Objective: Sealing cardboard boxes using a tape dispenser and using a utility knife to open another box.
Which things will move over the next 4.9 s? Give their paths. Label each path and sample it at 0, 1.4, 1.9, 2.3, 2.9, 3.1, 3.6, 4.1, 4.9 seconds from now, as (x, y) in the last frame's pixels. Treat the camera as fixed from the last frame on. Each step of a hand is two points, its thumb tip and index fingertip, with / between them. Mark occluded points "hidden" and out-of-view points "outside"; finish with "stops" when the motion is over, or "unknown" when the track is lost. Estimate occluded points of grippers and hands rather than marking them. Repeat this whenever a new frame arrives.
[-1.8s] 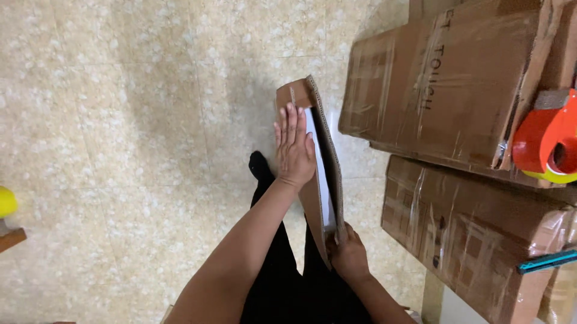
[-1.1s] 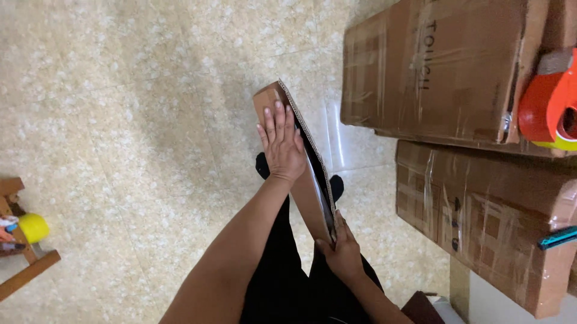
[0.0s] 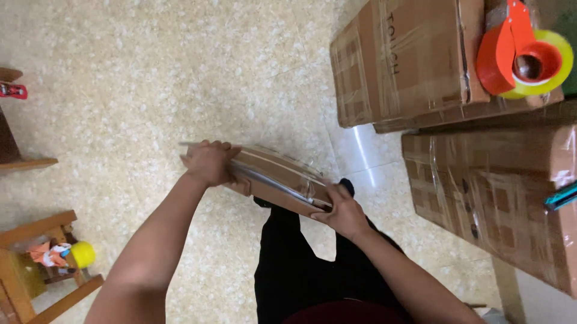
narrow flat cardboard box: (270, 178) (291, 204) (277, 203) (265, 201) (251, 195) (244, 197) (256, 195) (261, 196) (267, 197)
left hand: (232, 184)/(240, 148) (259, 231)/(252, 203) (230, 233)/(215, 223) (225, 221)/(216, 205) (221, 220)/(215, 198) (207, 227)/(213, 203) (228, 222)/(225, 198) (240, 212)/(242, 200) (290, 223)/(283, 184)
right hand: (313, 216)/(328, 180) (348, 185)/(378, 160) (344, 214)/(350, 185) (297, 183)/(304, 177) (235, 219)/(229, 199) (238, 223)/(229, 195) (287, 216)/(278, 185) (304, 214)/(291, 178) (330, 204)/(330, 178)

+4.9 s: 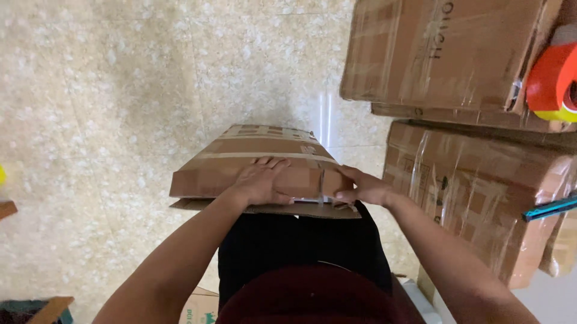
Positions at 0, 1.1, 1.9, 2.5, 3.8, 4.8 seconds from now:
narrow flat cardboard box: (266, 171) (256, 169) (219, 163) (245, 155) (260, 131) (243, 129)
left hand: (290, 205)/(287, 161) (287, 204)/(278, 164) (188, 180)/(143, 147) (204, 156)/(177, 135) (216, 190)/(209, 168) (251, 46)/(274, 60)
right hand: (335, 194)/(335, 166) (327, 186)/(321, 166) (280, 186)/(275, 148) (280, 181)/(289, 160) (258, 154)/(271, 140) (296, 71)/(298, 64)

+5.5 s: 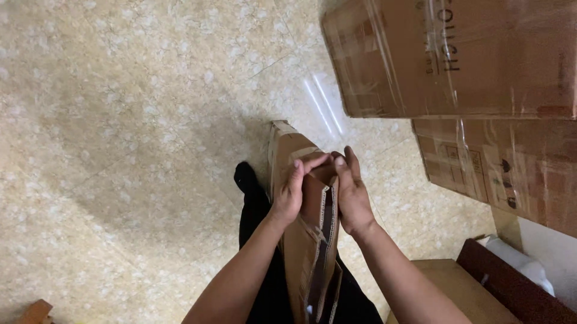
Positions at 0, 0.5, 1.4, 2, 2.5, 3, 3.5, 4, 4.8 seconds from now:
narrow flat cardboard box: (308, 221) (306, 221) (299, 215) (314, 218) (314, 234) (321, 229) (316, 228) (319, 230) (322, 232)
left hand: (296, 160)/(327, 154) (305, 168)/(330, 153) (323, 181)/(334, 151) (350, 161)/(338, 161) (293, 185)/(288, 154) (349, 161)/(336, 163) (348, 162)/(338, 163) (349, 163)/(337, 164) (353, 168)/(342, 167)
right hand: (339, 160)/(342, 144) (333, 165)/(342, 145) (322, 209)/(331, 188) (327, 218)/(329, 180) (310, 209)/(325, 199) (337, 223)/(338, 197) (311, 271)/(331, 239) (328, 240)/(329, 220) (306, 228)/(331, 199)

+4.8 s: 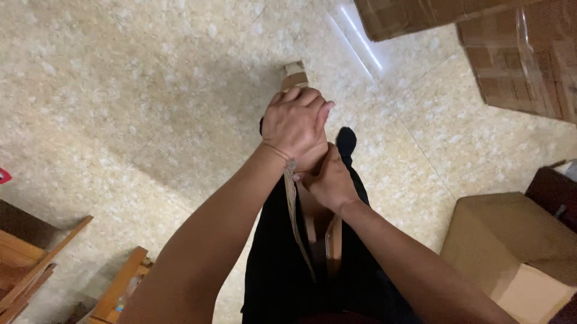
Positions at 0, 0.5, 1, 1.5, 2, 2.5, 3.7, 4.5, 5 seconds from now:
narrow flat cardboard box: (308, 180) (310, 184) (300, 189) (283, 165) (282, 173) (281, 169) (278, 158) (285, 162) (286, 162)
left hand: (329, 106)/(321, 108) (329, 110)/(319, 112) (242, 115)/(245, 92) (292, 205)/(263, 185) (288, 197)/(262, 182) (278, 192)/(256, 173) (308, 180)/(313, 157) (309, 175)/(303, 162) (333, 216)/(332, 193)
right hand: (293, 178)/(321, 148) (314, 158)/(316, 135) (283, 136)/(312, 98) (256, 132)/(274, 99) (251, 133)/(270, 89) (277, 171)/(299, 130) (293, 174)/(299, 149) (300, 218)/(323, 185) (307, 215)/(320, 180)

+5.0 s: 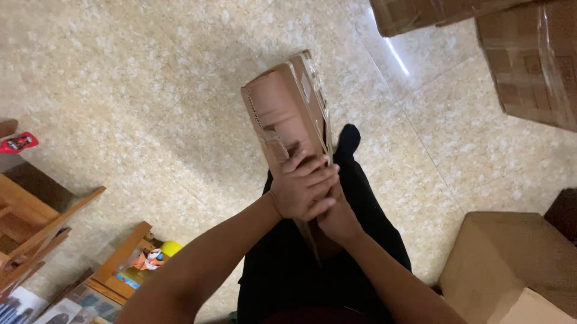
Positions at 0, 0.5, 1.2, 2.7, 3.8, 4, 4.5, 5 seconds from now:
narrow flat cardboard box: (290, 144) (291, 147) (288, 144) (290, 146) (311, 130) (304, 141) (292, 115) (289, 107)
left hand: (333, 200)/(334, 177) (339, 189)/(330, 175) (347, 227)/(356, 201) (333, 214)/(330, 201) (344, 206)/(347, 192) (331, 212)/(334, 202) (287, 180)/(284, 178) (257, 101)/(264, 86)
right hand: (310, 200)/(325, 166) (315, 225)/(339, 184) (316, 222)/(319, 198) (308, 235)/(332, 221) (340, 231)/(346, 225) (348, 198)/(353, 191) (294, 146)/(312, 102) (302, 147)/(316, 118)

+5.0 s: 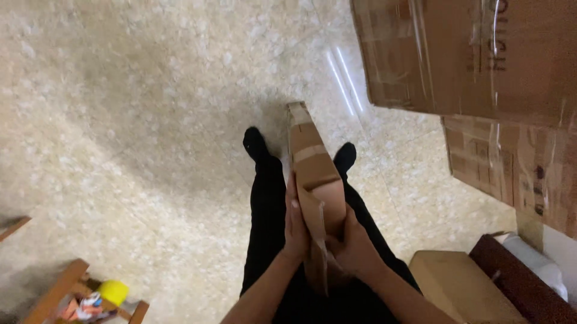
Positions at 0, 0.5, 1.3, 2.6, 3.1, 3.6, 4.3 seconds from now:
narrow flat cardboard box: (316, 193) (319, 196) (321, 182) (351, 164) (355, 201) (347, 220) (311, 211)
orange tape dispenser with yellow tape roll: outside outside outside outside outside outside (434, 306)
left hand: (291, 197)/(290, 169) (292, 192)/(314, 170) (363, 193)/(356, 184) (363, 188)/(353, 178) (375, 180)/(363, 172) (345, 161)/(343, 157) (340, 255)/(355, 255)
right hand: (324, 233)/(337, 202) (333, 223)/(344, 182) (332, 234)/(333, 208) (330, 221)/(333, 199) unknown

